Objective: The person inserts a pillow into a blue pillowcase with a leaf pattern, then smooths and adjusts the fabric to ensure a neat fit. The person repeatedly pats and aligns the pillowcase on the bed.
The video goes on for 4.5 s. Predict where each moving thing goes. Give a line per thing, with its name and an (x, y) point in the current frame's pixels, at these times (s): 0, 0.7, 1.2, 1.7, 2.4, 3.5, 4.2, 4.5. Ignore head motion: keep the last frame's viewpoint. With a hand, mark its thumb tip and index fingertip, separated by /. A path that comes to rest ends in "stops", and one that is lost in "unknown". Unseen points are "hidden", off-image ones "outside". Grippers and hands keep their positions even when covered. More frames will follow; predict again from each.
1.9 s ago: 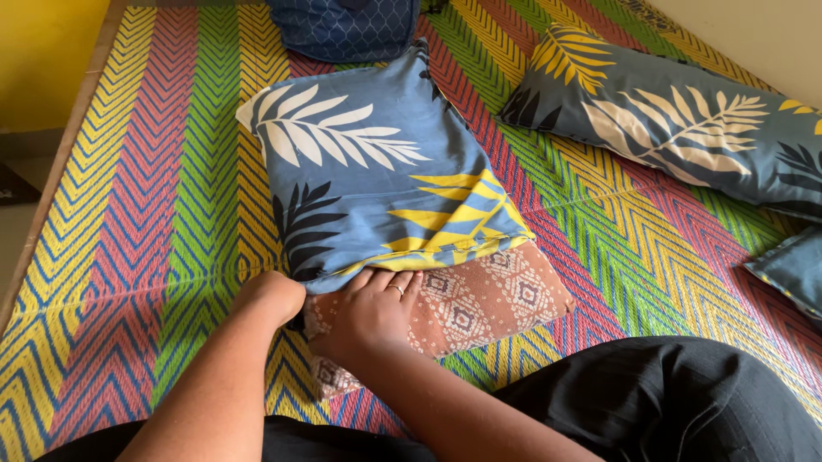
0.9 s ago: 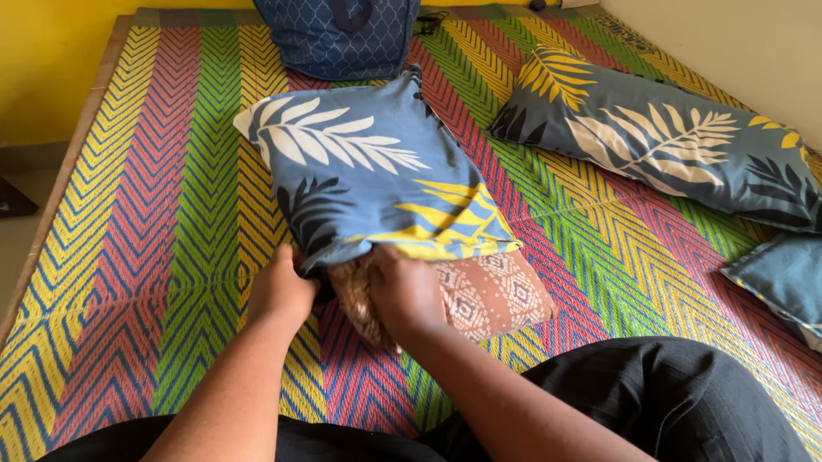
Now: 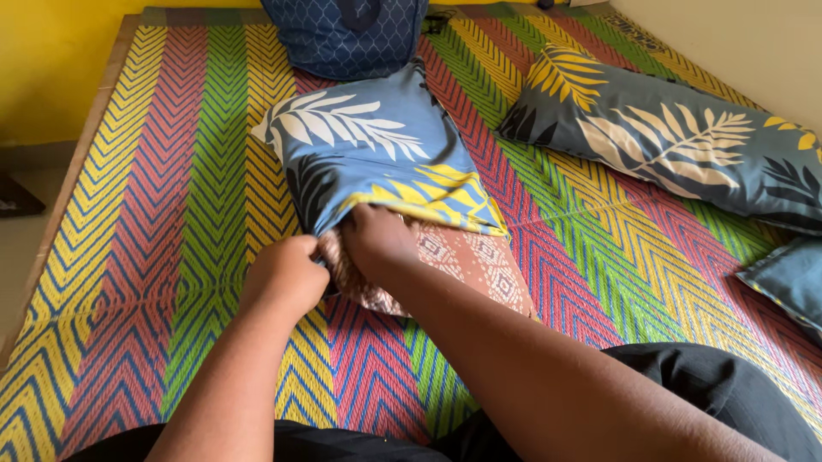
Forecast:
blue leaf-print pillowcase: (375, 160) (377, 154) (389, 165) (526, 125) (530, 56) (525, 135) outside hidden
brown patterned pillow: (430, 263) (419, 264) (455, 138) outside outside outside hidden hidden
left hand: (317, 268)/(319, 259) (283, 240)/(286, 230) (139, 10)/(161, 7) outside outside outside unknown
right hand: (344, 223)/(354, 219) (486, 238)/(492, 214) (642, 147)/(607, 137) outside outside outside unknown

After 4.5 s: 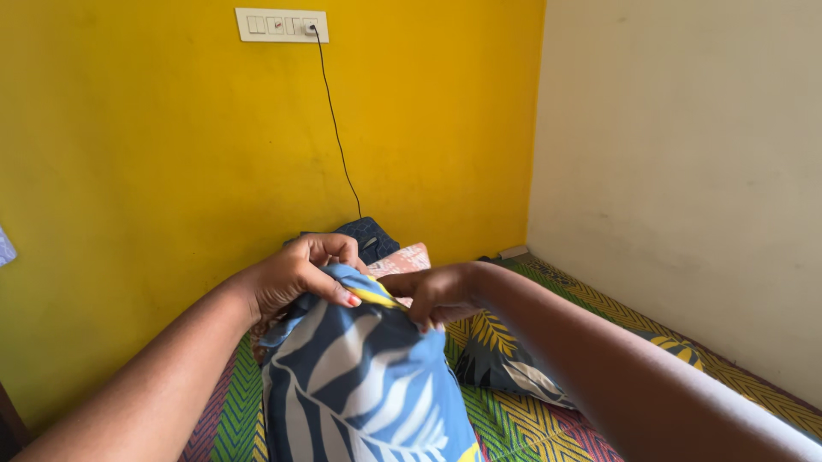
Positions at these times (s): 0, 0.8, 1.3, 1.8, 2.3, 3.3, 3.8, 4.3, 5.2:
blue leaf-print pillowcase: (360, 385) (392, 381) (396, 371) (401, 373) (394, 374) (394, 371) (409, 370) (408, 371) (370, 358)
brown patterned pillow: (401, 262) (437, 264) (454, 250) hidden hidden hidden hidden hidden hidden
left hand: (345, 304)/(338, 280) (319, 314)/(284, 297) (292, 288)/(299, 276) (313, 304)/(324, 292) (306, 298)/(312, 310) (297, 298)/(310, 320) (302, 281)/(314, 290) (259, 250)/(315, 294) (309, 286)/(314, 264)
right hand: (420, 332)/(360, 303) (481, 282)/(480, 288) (473, 279)/(471, 268) (485, 249)/(480, 252) (481, 263)/(494, 262) (502, 261)/(481, 272) (503, 252)/(487, 268) (528, 255)/(509, 271) (464, 209)/(447, 213)

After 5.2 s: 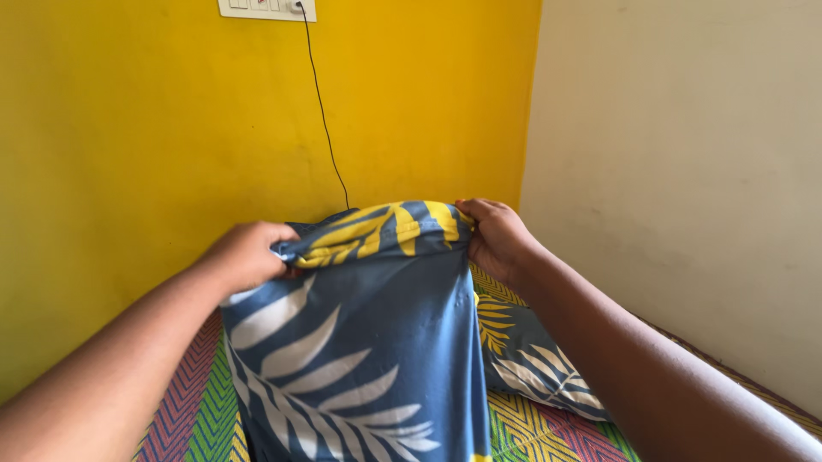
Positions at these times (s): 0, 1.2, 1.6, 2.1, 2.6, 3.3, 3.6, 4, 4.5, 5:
blue leaf-print pillowcase: (360, 353) (333, 369) (333, 367) (330, 364) (323, 361) (317, 362) (322, 355) (329, 360) (341, 367) (333, 364)
left hand: (296, 275)/(302, 252) (372, 257)/(365, 263) (374, 274)/(375, 257) (349, 262)/(343, 269) (326, 238)/(338, 239) (336, 244)/(334, 261) (328, 222)/(337, 234) (330, 255)/(315, 262) (306, 290)/(323, 287) (295, 287)/(321, 285)
right hand: (463, 198)/(445, 203) (409, 244)/(390, 256) (407, 238)/(389, 250) (397, 243)/(389, 256) (380, 251)/(349, 265) (366, 312)/(345, 285) (360, 323)/(348, 297) (350, 331)/(347, 289) (359, 333)/(353, 278) (349, 333)/(344, 309)

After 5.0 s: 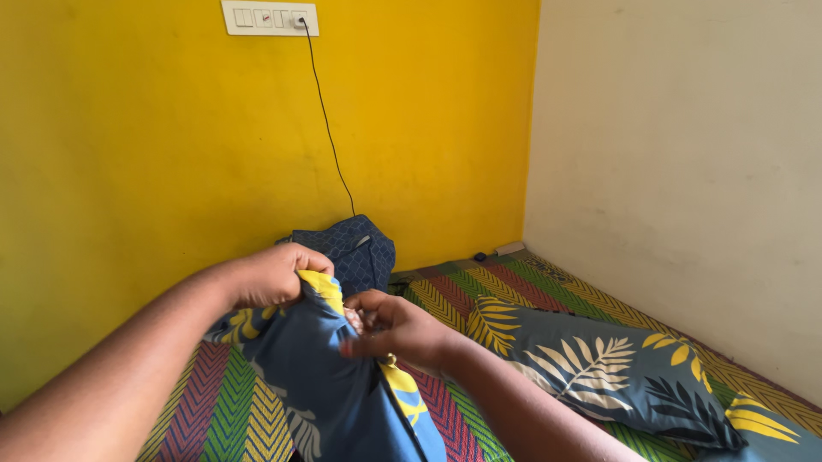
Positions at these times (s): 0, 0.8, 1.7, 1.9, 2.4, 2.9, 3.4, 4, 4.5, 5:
blue leaf-print pillowcase: (334, 382) (327, 372) (311, 385) (309, 383) (324, 394) (352, 400) (354, 387) (344, 405) (338, 384) (342, 267)
left hand: (294, 304)/(321, 302) (367, 283)/(368, 274) (367, 274)/(344, 292) (340, 271)/(330, 277) (283, 325)/(290, 327) (278, 393)/(302, 321) (317, 338)/(316, 315) (267, 408)/(293, 340) (260, 339)/(272, 311) (268, 268)/(261, 261)
right hand: (348, 351)/(344, 325) (353, 295)/(338, 290) (368, 294)/(330, 305) (373, 295)/(342, 293) (383, 298)/(368, 298) (397, 314)/(379, 307) (385, 336)/(423, 293) (407, 351)/(381, 318) (411, 318)/(388, 282) (408, 258)/(390, 240)

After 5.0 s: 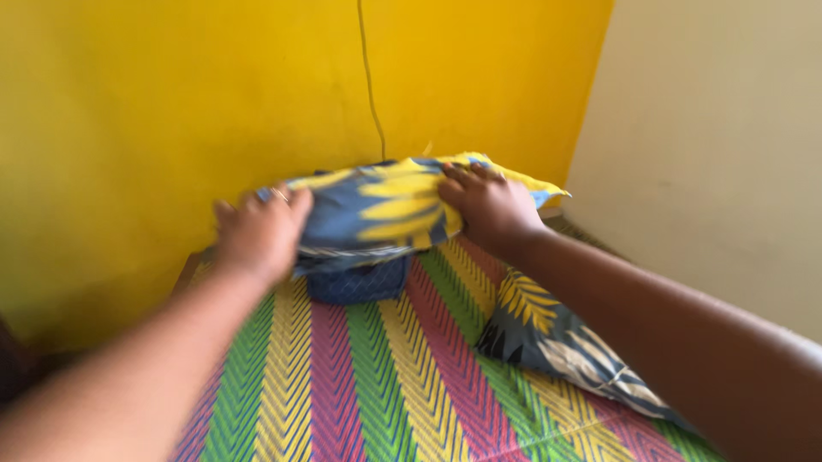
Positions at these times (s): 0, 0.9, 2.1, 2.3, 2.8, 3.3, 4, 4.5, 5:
blue leaf-print pillowcase: (385, 216) (379, 368) (380, 389) (377, 386) (374, 396) (389, 403) (377, 399) (376, 395) (376, 404)
left hand: (301, 207)/(293, 198) (314, 459)/(340, 420) (329, 460)/outside (325, 433)/(307, 446) (319, 441)/(305, 453) outside (346, 423)/(341, 405) (370, 455)/(361, 403) (376, 453)/(357, 400)
right hand: (465, 215)/(446, 191) (467, 453)/(450, 437) (455, 457)/(455, 450) (452, 440)/(453, 425) (456, 436)/(461, 430) (486, 401)/(485, 401) (426, 412)/(427, 393) (366, 455)/(373, 410) (425, 411)/(439, 381)

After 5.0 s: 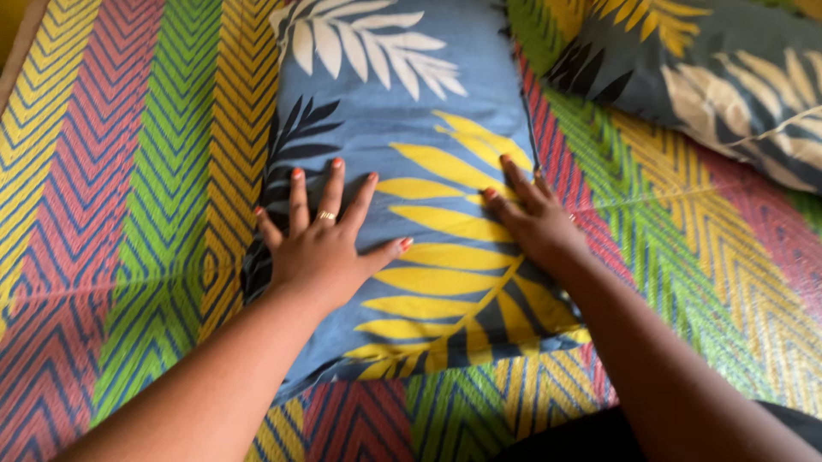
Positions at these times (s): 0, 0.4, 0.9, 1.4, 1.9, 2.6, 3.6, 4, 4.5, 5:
blue leaf-print pillowcase: (405, 180) (409, 192) (410, 191) (404, 191) (403, 190) (406, 193) (388, 184) (369, 184) (367, 184) (355, 194)
left hand: (406, 248)/(373, 172) (423, 237)/(401, 172) (417, 252)/(403, 192) (378, 223)/(336, 168) (396, 215)/(363, 154) (409, 235)/(390, 173) (338, 200)/(313, 203) (367, 243)/(354, 231) (252, 207)/(284, 153) (337, 269)/(335, 255)
right hand: (485, 195)/(508, 155) (430, 229)/(443, 168) (412, 244)/(423, 183) (472, 196)/(500, 150) (473, 193)/(489, 144) (425, 225)/(441, 169) (438, 263)/(469, 211) (485, 226)/(470, 156) (389, 287)/(432, 191) (473, 286)/(473, 197)

